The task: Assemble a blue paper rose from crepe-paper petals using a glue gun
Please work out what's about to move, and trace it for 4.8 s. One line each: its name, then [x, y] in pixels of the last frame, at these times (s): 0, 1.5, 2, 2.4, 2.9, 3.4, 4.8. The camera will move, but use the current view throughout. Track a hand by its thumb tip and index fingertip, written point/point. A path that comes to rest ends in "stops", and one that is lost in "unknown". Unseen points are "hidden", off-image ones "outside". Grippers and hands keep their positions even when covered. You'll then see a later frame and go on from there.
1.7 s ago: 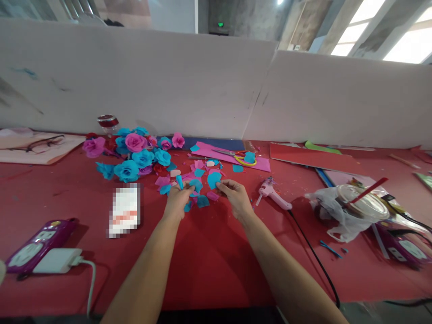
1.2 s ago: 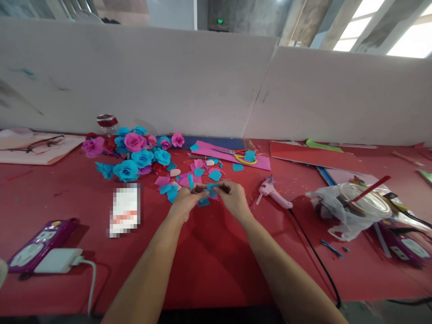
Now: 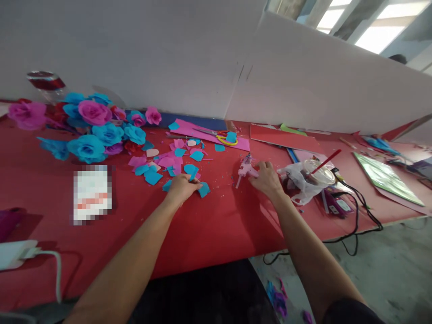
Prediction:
pink hot glue gun: [248, 168] [226, 192] [229, 188] [233, 188] [225, 194] [225, 193] [248, 173]
blue paper rosebud on a stem: [194, 175] [197, 173] [197, 174] [197, 174] [197, 174] [196, 173] [183, 168]
blue crepe-paper petal: [204, 190] [203, 187] [203, 188] [203, 188] [204, 187] [203, 188] [198, 180]
left hand: [203, 185]/[199, 186] [200, 188]/[198, 186] [200, 188]/[198, 186] [199, 189]/[198, 186] [200, 188]/[198, 185] [200, 189]/[199, 186] [195, 176]/[196, 175]
right hand: [252, 178]/[253, 168] [227, 198]/[230, 210] [229, 195]/[236, 210] [231, 194]/[238, 207] [223, 202]/[226, 213] [225, 201]/[229, 211] [201, 171]/[199, 169]

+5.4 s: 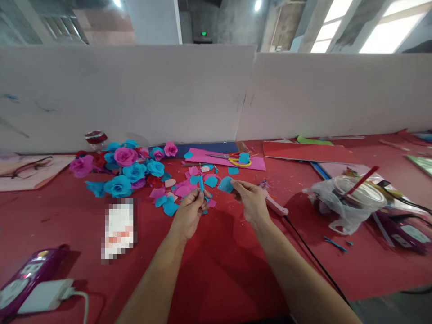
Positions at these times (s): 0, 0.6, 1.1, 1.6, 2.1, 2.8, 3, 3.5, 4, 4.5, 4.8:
blue paper rosebud on a stem: [201, 184] [215, 189] [214, 191] [214, 191] [213, 192] [212, 191] [211, 191] [213, 188] [214, 186] [213, 191] [213, 191]
blue crepe-paper petal: [226, 184] [222, 190] [219, 191] [216, 191] [215, 193] [213, 192] [213, 191] [214, 188] [216, 185] [214, 190] [214, 190]
left hand: [206, 192]/[208, 198] [219, 199]/[219, 206] [216, 198]/[217, 204] [215, 197]/[216, 206] [214, 198]/[215, 206] [214, 198]/[213, 208] [214, 198]/[214, 209] [215, 198]/[217, 207] [207, 195]/[208, 190] [210, 197]/[205, 195] [212, 198]/[213, 198]
right hand: [232, 180]/[228, 182] [226, 186]/[221, 187] [227, 191]/[222, 184] [222, 195]/[222, 185] [219, 198]/[220, 183] [216, 198]/[219, 187] [216, 198]/[219, 187] [216, 198]/[220, 186] [216, 195]/[220, 184] [214, 199]/[217, 186] [214, 200]/[218, 186]

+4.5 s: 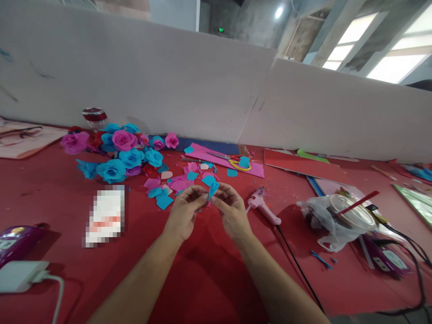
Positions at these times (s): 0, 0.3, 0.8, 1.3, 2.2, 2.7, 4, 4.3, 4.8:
pink hot glue gun: [261, 203] [261, 203] [261, 203] [261, 203] [261, 203] [261, 203] [234, 206] stops
left hand: [209, 196]/[204, 193] [211, 197]/[211, 197] [214, 200]/[214, 199] [214, 197]/[215, 196] [214, 202]/[209, 197] [211, 197]/[206, 197] stops
right hand: [213, 198]/[218, 186] [213, 200]/[219, 186] [216, 203]/[219, 188] [222, 194]/[222, 193] [215, 197]/[218, 195] [236, 194]/[230, 188] [226, 214]/[227, 214] stops

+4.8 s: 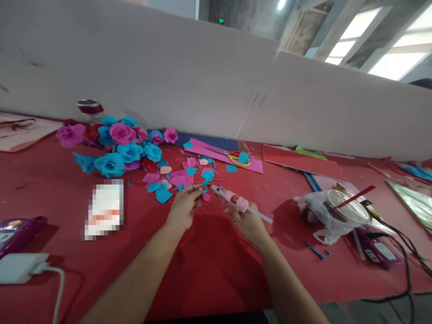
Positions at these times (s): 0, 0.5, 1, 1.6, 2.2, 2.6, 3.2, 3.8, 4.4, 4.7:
pink hot glue gun: [234, 201] [235, 198] [262, 196] [268, 200] stops
blue paper rosebud on a stem: [206, 184] [208, 182] [189, 167] [146, 155] [196, 172] [196, 169] [202, 170] [196, 169] [203, 175] [203, 176]
blue crepe-paper petal: hidden hidden [199, 190] [198, 189] [208, 180] [208, 182] [211, 182] [211, 181] [213, 176] [216, 175]
left hand: [204, 190]/[204, 190] [205, 191]/[206, 191] [190, 179]/[188, 179] [146, 165]/[142, 163] [203, 186]/[198, 185] [202, 184]/[198, 183] [205, 187]/[200, 184] [201, 185]/[196, 184] [208, 189]/[205, 187] [208, 190]/[205, 188]
right hand: [225, 207]/[226, 209] [228, 204]/[229, 205] [267, 197]/[264, 187] [201, 192]/[202, 190] [216, 182]/[215, 186] [215, 183]/[213, 187] [216, 185]/[214, 188] [220, 183]/[220, 184] [215, 183]/[212, 180] [217, 184]/[213, 180]

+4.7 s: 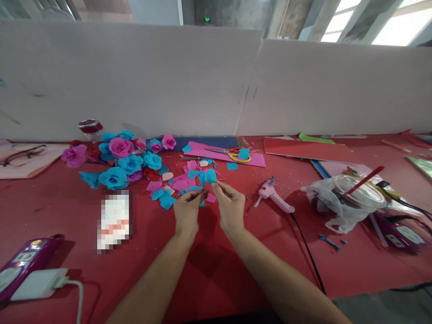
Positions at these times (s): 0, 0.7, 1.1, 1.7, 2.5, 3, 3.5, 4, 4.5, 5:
blue paper rosebud on a stem: [202, 178] [203, 180] [202, 180] [208, 179] [209, 181] stops
right hand: [215, 185]/[212, 181] [208, 190]/[204, 185] [210, 192]/[206, 185] [206, 190]/[206, 184] [206, 191]/[205, 189] [206, 191]/[211, 180] [209, 189]/[209, 184] [207, 190]/[207, 184] [210, 188]/[207, 186] [210, 188]/[206, 189]

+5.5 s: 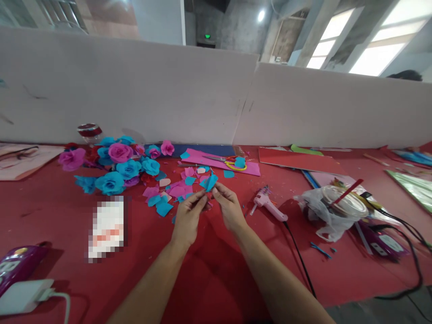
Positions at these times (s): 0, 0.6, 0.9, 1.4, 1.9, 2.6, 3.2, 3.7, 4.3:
pink hot glue gun: [267, 202] [263, 199] [266, 201] [249, 221] [246, 219] [260, 205] stops
blue paper rosebud on a stem: [211, 183] [209, 186] [217, 198] [222, 205] [222, 204] [221, 203] [222, 206] [218, 206] [215, 190]
left hand: [209, 198]/[208, 192] [203, 196]/[204, 192] [210, 205]/[211, 202] [211, 209]/[216, 207] [211, 208]/[216, 206] [211, 207]/[213, 204] [211, 207]/[214, 205] [209, 206]/[212, 204] [206, 200]/[207, 195]
right hand: [213, 189]/[207, 184] [271, 213]/[270, 201] [274, 210]/[275, 198] [248, 230]/[246, 237] [244, 227]/[245, 240] [257, 213]/[254, 210] [218, 214]/[216, 204] [222, 210]/[215, 206] [232, 204]/[230, 204]

